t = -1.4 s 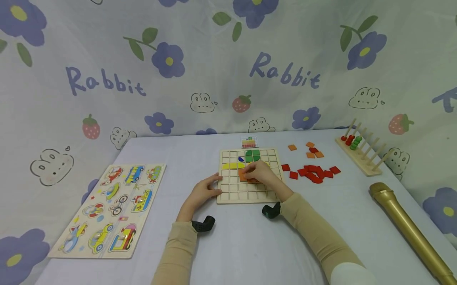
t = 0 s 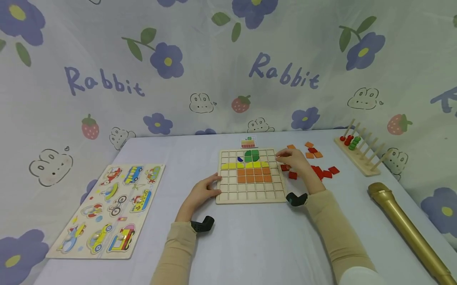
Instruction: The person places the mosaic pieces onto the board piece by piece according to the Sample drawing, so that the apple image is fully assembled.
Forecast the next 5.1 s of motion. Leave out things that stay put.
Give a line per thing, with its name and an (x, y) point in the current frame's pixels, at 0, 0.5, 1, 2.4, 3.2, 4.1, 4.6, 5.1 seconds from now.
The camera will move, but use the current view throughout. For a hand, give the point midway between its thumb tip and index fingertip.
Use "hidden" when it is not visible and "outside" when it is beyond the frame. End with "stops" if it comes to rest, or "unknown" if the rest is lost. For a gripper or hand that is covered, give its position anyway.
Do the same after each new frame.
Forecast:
orange square tile: (318, 155) (318, 155) (318, 155) (302, 151) (251, 163) (233, 171) stops
right hand: (274, 157) (313, 153) (320, 153) (301, 152) (247, 164) (230, 173) stops

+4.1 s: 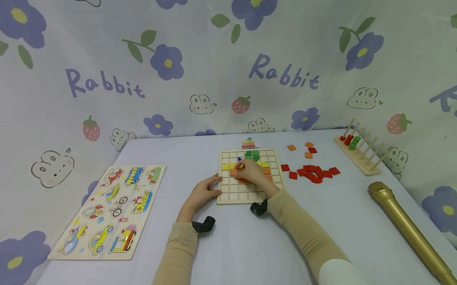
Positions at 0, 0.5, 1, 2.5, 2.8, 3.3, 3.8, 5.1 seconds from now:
orange square tile: (308, 155) (308, 155) (308, 155) (309, 155) (309, 156) (309, 154) (277, 151) (234, 180)
right hand: (230, 174) (230, 174) (230, 175) (306, 155) (307, 157) (304, 155) (273, 149) (229, 180)

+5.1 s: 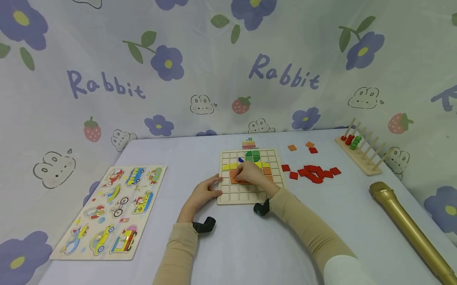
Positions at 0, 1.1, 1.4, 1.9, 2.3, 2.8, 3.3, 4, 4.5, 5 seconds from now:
orange square tile: (292, 147) (292, 148) (291, 148) (292, 149) (294, 149) (291, 150) (269, 147) (231, 166) (225, 173) (225, 174)
right hand: (230, 180) (278, 148) (290, 147) (291, 149) (293, 150) (289, 151) (267, 146) (228, 165) (222, 173) (231, 162)

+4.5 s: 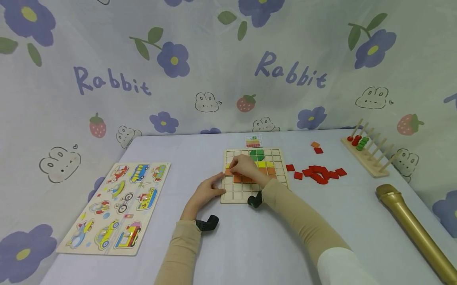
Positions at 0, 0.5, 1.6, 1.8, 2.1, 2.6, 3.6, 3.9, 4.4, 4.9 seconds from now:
orange square tile: (315, 144) (315, 144) (315, 145) (314, 144) (313, 142) (282, 141) (229, 179) stops
right hand: (226, 171) (235, 161) (314, 144) (314, 146) (312, 143) (279, 141) (224, 178) (224, 180) (226, 179) (264, 165)

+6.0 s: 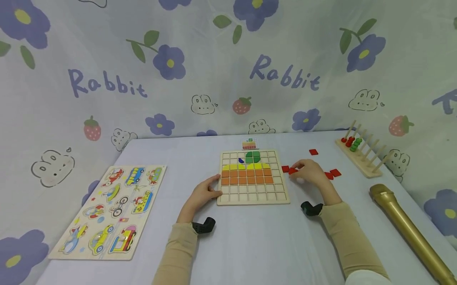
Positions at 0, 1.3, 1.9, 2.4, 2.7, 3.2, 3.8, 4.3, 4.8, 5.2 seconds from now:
red square tile: (293, 171) (225, 188) stops
red square tile: (286, 169) (286, 169) (286, 169) (286, 169) (286, 169) (285, 168) (269, 162) (237, 185) (234, 188) (234, 189)
right hand: (288, 174) (218, 193) (219, 192) (246, 171) (278, 163) (284, 169) (267, 161) (236, 183) (232, 188) (232, 187)

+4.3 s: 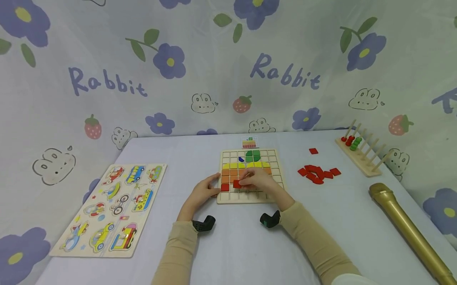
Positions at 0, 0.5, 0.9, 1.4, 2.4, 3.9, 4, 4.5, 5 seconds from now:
red square tile: hidden hidden hidden hidden (312, 166) (242, 187) stops
right hand: (235, 182) (232, 186) (232, 186) (262, 164) (309, 167) (241, 185) (242, 184) (292, 163) (308, 168)

